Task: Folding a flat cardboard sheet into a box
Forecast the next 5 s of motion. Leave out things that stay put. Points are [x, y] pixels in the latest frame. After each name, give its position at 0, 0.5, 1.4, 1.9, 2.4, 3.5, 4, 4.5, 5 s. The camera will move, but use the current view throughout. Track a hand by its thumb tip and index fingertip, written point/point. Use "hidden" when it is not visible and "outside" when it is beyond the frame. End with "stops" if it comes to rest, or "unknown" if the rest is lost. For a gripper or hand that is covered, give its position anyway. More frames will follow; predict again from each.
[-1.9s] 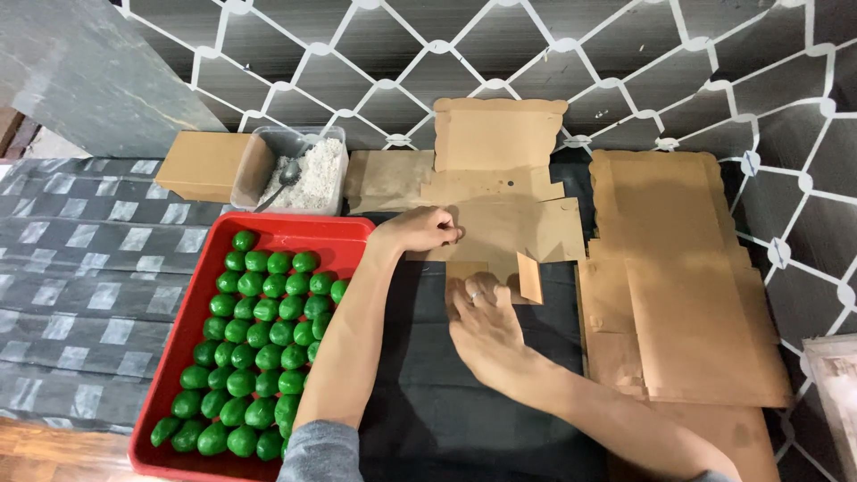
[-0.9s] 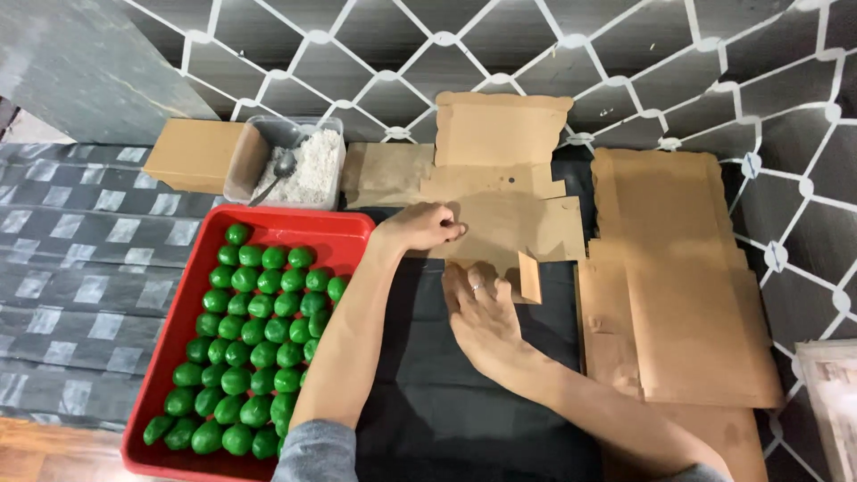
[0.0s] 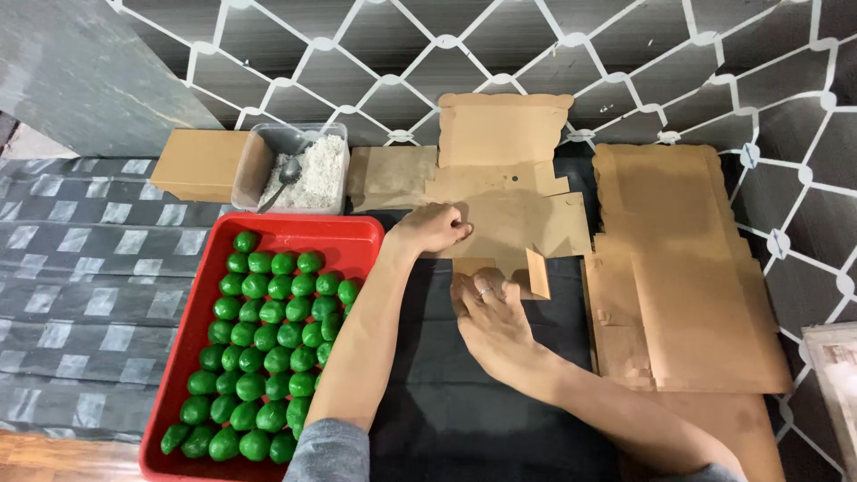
right hand: [477, 322]/[456, 300] [483, 311]/[450, 277] [468, 326]/[456, 307] [482, 315]/[457, 284] [481, 325]/[455, 288] [481, 321]/[459, 289] [484, 327]/[469, 305] [478, 337]/[455, 308] [485, 323]/[456, 289]

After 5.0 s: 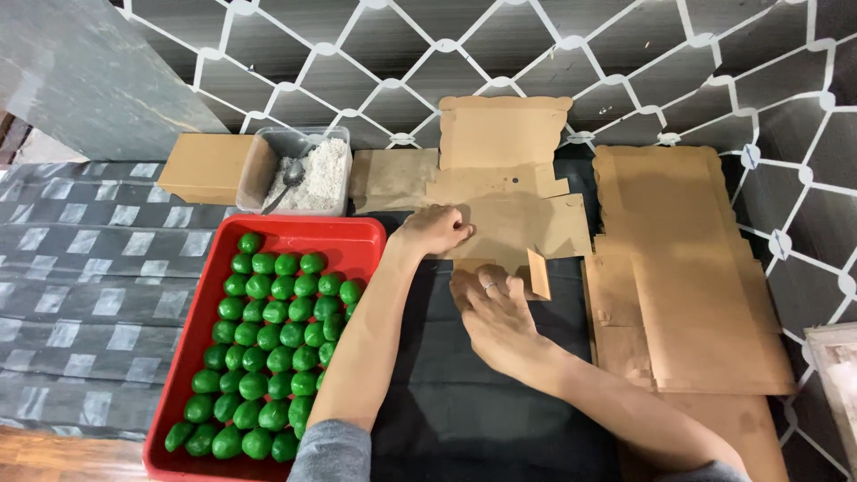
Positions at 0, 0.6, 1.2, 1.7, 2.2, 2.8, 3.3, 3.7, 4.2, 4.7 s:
right hand: [484, 322]/[456, 289] [475, 318]/[455, 294] [480, 314]/[456, 285] [478, 316]/[450, 280] [476, 329]/[459, 301] [478, 329]/[455, 288] [476, 332]/[460, 304] [478, 333]/[459, 307] [479, 322]/[459, 290] [485, 325]/[464, 302]

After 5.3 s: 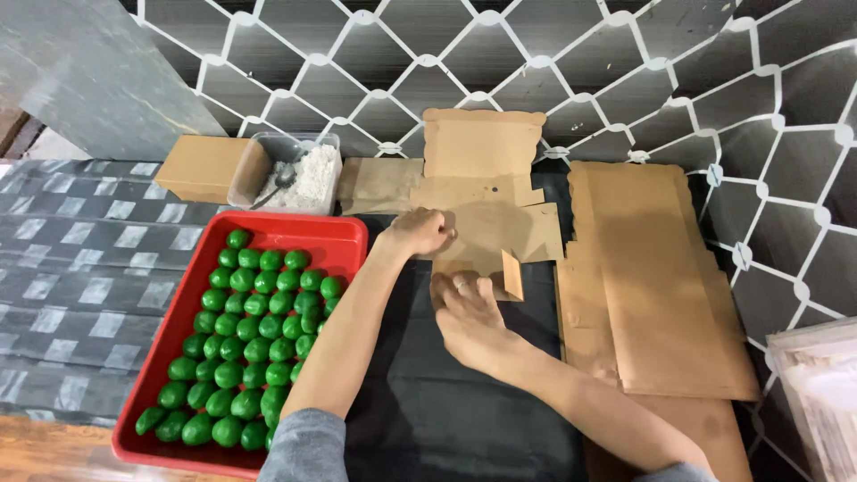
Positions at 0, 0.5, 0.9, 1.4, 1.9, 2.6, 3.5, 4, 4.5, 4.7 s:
left hand: [457, 232]/[434, 240] [456, 227]/[436, 237] [456, 226]/[435, 236] [456, 222]/[432, 236] [453, 224]/[434, 233] [456, 225]/[434, 235] [455, 226]/[438, 233] [456, 231]/[438, 234] [468, 274]/[487, 263] [450, 293]/[474, 284]
right hand: [459, 325]/[439, 296] [450, 324]/[430, 291] [450, 311]/[438, 290] [465, 316]/[440, 297] [458, 328]/[441, 283] [450, 303]/[435, 284] [456, 304]/[437, 280] [463, 333]/[440, 312] [549, 317]/[519, 286] [557, 311]/[530, 281]

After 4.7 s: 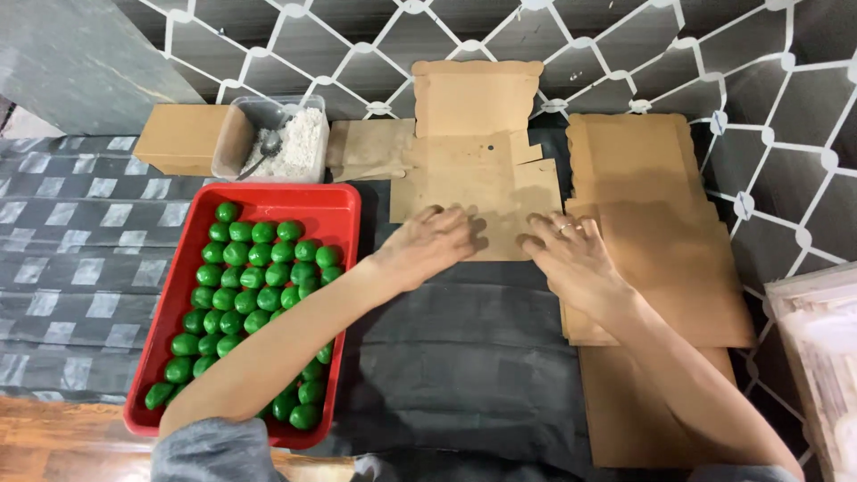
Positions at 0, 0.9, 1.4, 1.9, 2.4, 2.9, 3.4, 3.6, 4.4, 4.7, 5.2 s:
left hand: [448, 257]/[472, 247] [428, 198]/[434, 183] [435, 210]/[424, 212] [438, 212]/[429, 195] [434, 210]/[429, 196] [439, 214]/[428, 203] [438, 210]/[428, 206] [439, 205]/[427, 206] [439, 204]/[429, 206] [431, 207]/[428, 206] [444, 210]/[431, 205]
right hand: [557, 271]/[529, 242] [536, 212]/[519, 197] [492, 230]/[501, 219] [453, 231]/[462, 227] [438, 224]/[446, 221] [494, 236]/[503, 236] [477, 235]/[481, 234] [495, 233]/[495, 235] [503, 234]/[513, 231] [459, 229]/[456, 233] [504, 236]/[512, 236]

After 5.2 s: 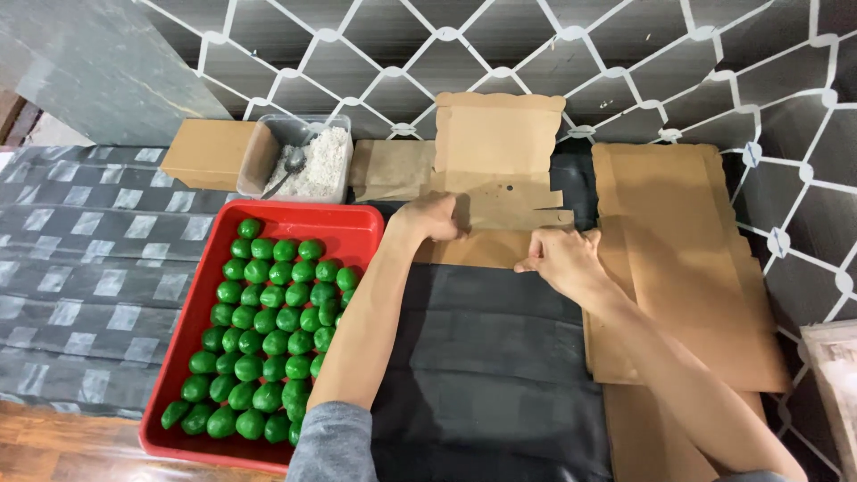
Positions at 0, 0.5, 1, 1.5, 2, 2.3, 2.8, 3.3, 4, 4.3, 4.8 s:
right hand: [526, 264]/[535, 266] [484, 253]/[485, 258] [468, 256]/[471, 259] [520, 260]/[521, 262] [490, 256]/[483, 260] [520, 260]/[524, 266] [496, 266]/[494, 262] [459, 255]/[458, 253] [474, 258]/[475, 256] [500, 266]/[501, 265] [472, 259]/[471, 264]

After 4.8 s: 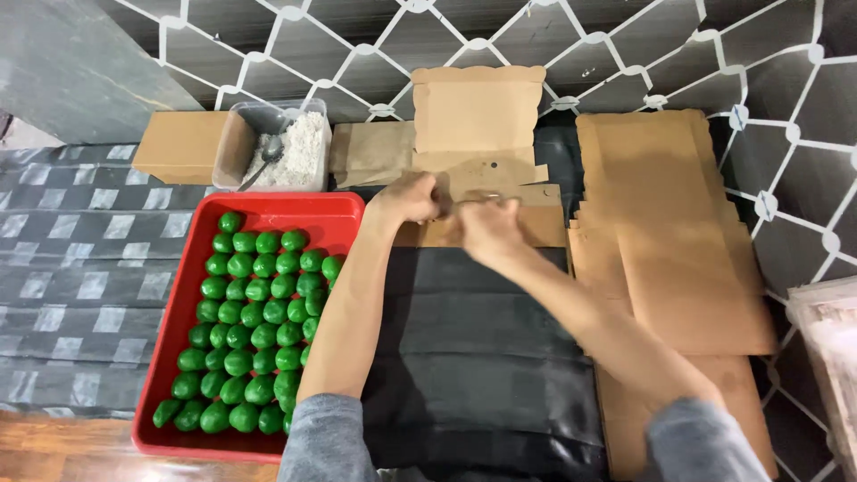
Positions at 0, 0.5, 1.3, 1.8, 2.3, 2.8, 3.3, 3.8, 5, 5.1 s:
right hand: [459, 240]/[458, 245] [513, 240]/[521, 241] [498, 235]/[498, 236] [496, 240]/[496, 240] [434, 241]/[443, 232] [503, 241]/[513, 243] [469, 231]/[470, 235] [463, 237]/[457, 239] [512, 238]/[531, 237] [505, 239]/[525, 237]

